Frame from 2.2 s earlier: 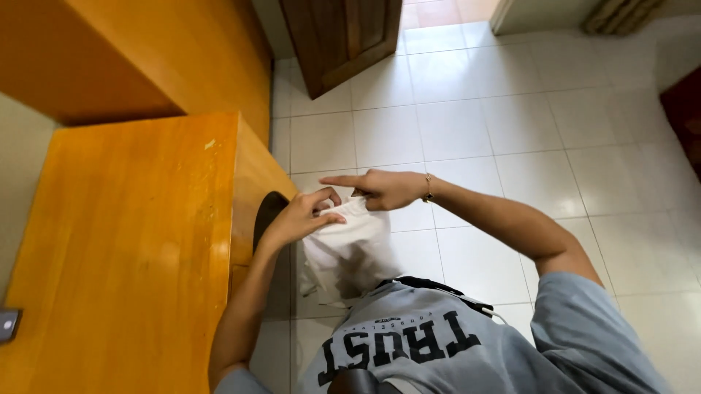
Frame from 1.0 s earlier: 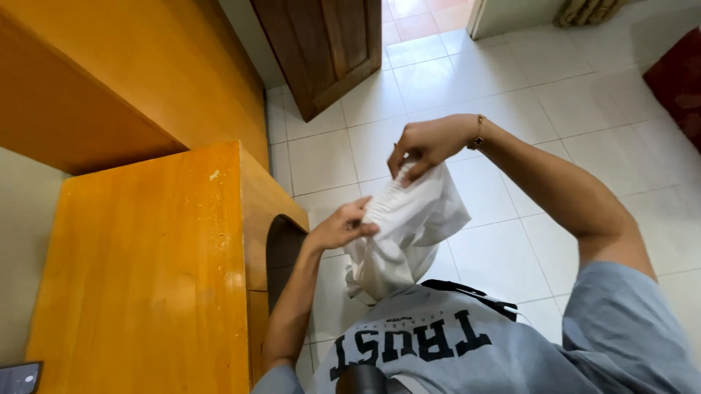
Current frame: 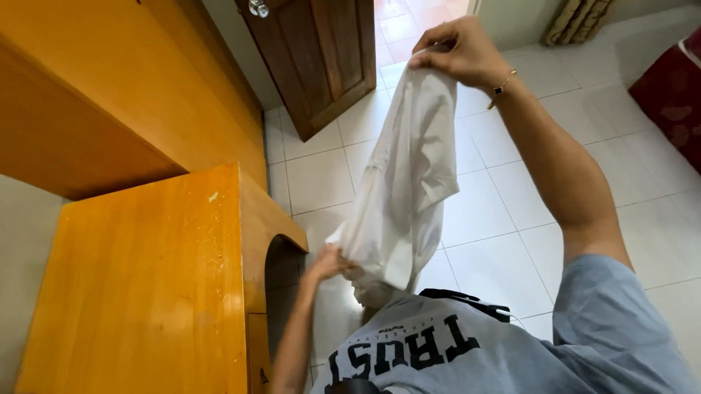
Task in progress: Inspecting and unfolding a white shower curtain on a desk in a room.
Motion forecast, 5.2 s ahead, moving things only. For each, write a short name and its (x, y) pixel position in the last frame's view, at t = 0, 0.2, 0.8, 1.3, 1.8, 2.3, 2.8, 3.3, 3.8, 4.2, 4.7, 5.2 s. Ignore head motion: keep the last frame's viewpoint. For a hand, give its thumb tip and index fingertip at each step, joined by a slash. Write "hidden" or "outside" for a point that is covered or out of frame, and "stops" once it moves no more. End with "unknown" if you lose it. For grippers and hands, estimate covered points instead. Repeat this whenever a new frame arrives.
white fabric curtain: (403, 192) (395, 180) (400, 181) (408, 173) (417, 179) (409, 175) (425, 176) (413, 179) (375, 176) (356, 196) (361, 193) (363, 194)
left hand: (351, 261)/(345, 250) (313, 235)/(309, 231) (265, 242)/(257, 237) (233, 260)/(228, 258) (214, 295)/(212, 291) (193, 314)/(199, 310) (224, 282)/(231, 264) (200, 264)/(200, 268) (151, 263)/(138, 268) (76, 267)/(82, 269) (67, 268)/(75, 277) (110, 289)/(113, 291)
right hand: (411, 62)/(413, 56) (427, 44)/(432, 38) (468, 32)/(472, 30) outside outside outside outside (527, 13)/(529, 14) (510, 17)/(513, 19) (504, 60)/(502, 55) (523, 29)/(519, 34) (515, 16)/(509, 27)

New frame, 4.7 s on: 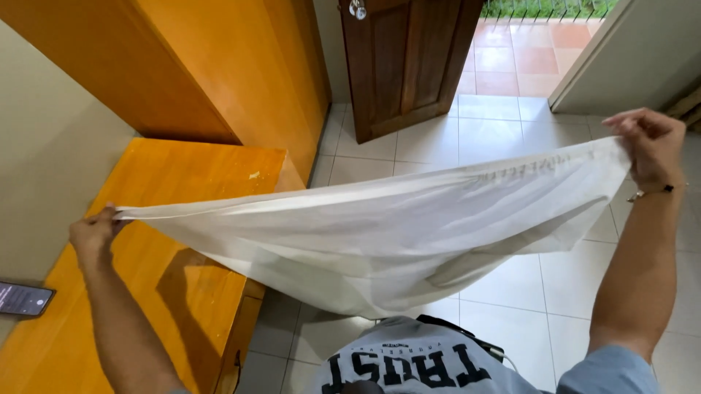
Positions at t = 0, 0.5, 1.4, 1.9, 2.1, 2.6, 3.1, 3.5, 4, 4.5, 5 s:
white fabric curtain: (383, 235) (386, 236) (395, 244) (429, 224) (433, 230) (432, 231) (423, 228) (420, 229) (423, 229) (377, 242) (319, 271)
left hand: (108, 206)/(111, 216) (134, 238)/(136, 240) (247, 151)/(242, 146) (447, 194)/(425, 136) (449, 176)/(411, 112) (432, 148)/(411, 106) (412, 147)/(422, 127) (399, 143)/(404, 130) (412, 135)/(410, 122) (330, 171)/(325, 159) (278, 217)/(267, 217)
right hand: (621, 126)/(616, 129) (617, 108)/(607, 117) (530, 111)/(517, 93) (487, 100)/(485, 74) (453, 111)/(462, 77) (445, 131)/(450, 92) (444, 139)/(447, 100) (438, 136)/(441, 101) (445, 135)/(446, 105) (359, 146)/(362, 143) (263, 199)/(258, 198)

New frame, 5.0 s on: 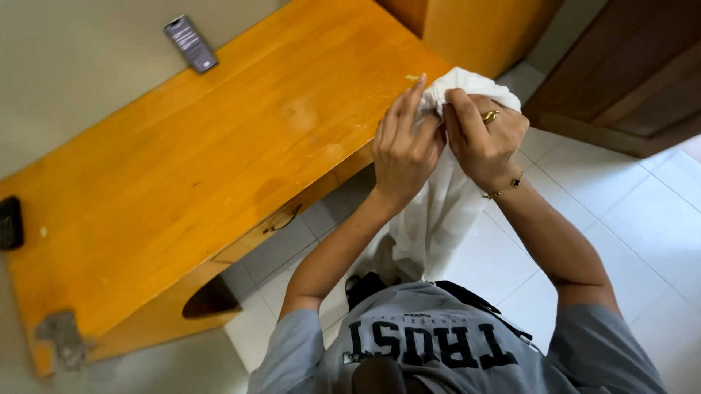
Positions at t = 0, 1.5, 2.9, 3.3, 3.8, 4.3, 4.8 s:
white fabric curtain: (440, 197) (318, 186) (366, 215) (396, 208) (408, 166) (438, 163) (427, 173)
left hand: (442, 124)/(435, 115) (298, 117)/(293, 112) (334, 159)/(331, 147) (367, 172)/(362, 164) (376, 177)/(341, 155) (373, 198)/(361, 178) (348, 192)/(346, 174)
right hand: (450, 96)/(451, 91) (297, 112)/(290, 93) (380, 147)/(345, 151) (398, 121)/(398, 121) (422, 66)/(437, 54) (499, 39)/(514, 30) (502, 49)/(512, 50)

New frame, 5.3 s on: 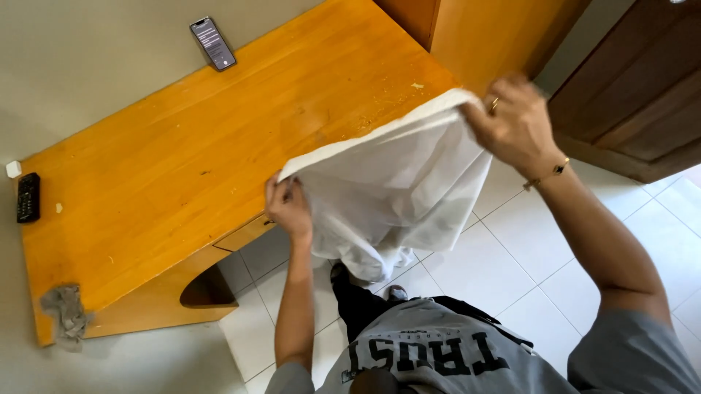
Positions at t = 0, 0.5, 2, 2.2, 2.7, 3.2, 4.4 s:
white fabric curtain: (389, 192) (354, 214) (346, 217) (351, 211) (344, 231) (315, 193) (346, 149)
left hand: (292, 182)/(289, 171) (250, 182)/(245, 176) (259, 200)/(246, 200) (275, 199)/(262, 194) (318, 178)/(304, 173) (265, 139)/(254, 132) (289, 187)/(268, 174)
right hand: (464, 104)/(466, 104) (444, 162)/(433, 163) (416, 141)/(388, 150) (417, 127)/(390, 129) (330, 223)/(309, 145) (334, 140)/(329, 120) (411, 42)/(399, 36)

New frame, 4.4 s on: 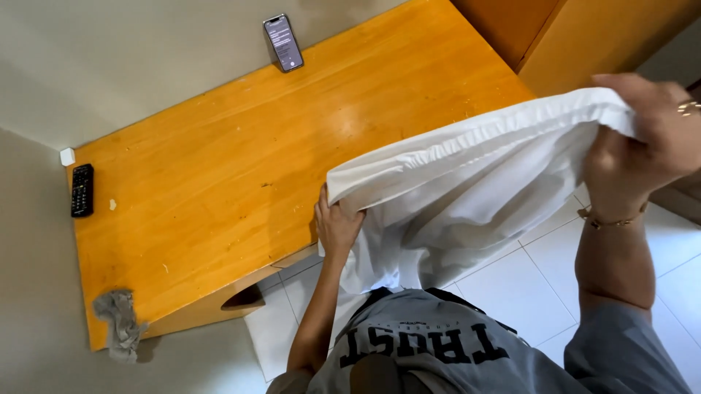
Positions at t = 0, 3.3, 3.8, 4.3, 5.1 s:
white fabric curtain: (455, 192) (468, 218) (498, 238) (518, 246) (473, 265)
left hand: (361, 210)/(338, 194) (268, 316)/(260, 305) (320, 354)/(310, 344) (307, 316)/(296, 305) (462, 223)/(470, 203)

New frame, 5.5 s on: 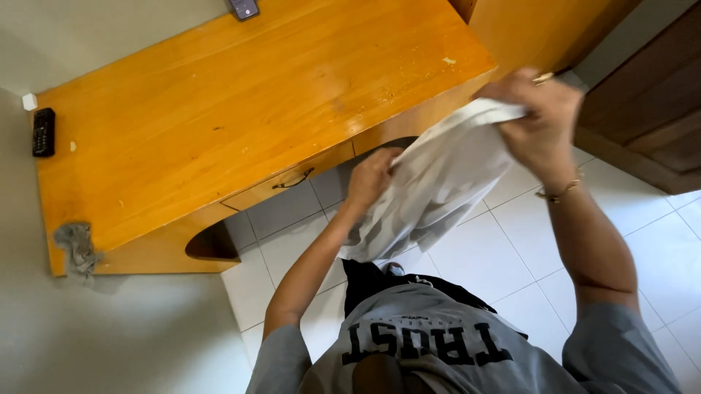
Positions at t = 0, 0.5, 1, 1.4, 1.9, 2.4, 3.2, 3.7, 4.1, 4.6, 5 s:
white fabric curtain: (438, 181) (484, 158) (467, 161) (431, 186) (420, 197) (388, 213) (369, 207) (379, 194) (377, 202) (401, 214) (404, 227)
left hand: (389, 172)/(397, 153) (256, 195)/(253, 186) (272, 226)/(271, 215) (413, 162)/(416, 132) (418, 139)/(421, 119) (391, 165)/(389, 153) (366, 188)/(365, 182) (366, 180)/(369, 169) (349, 203)/(358, 198) (366, 221)/(366, 215) (360, 226)/(362, 229)

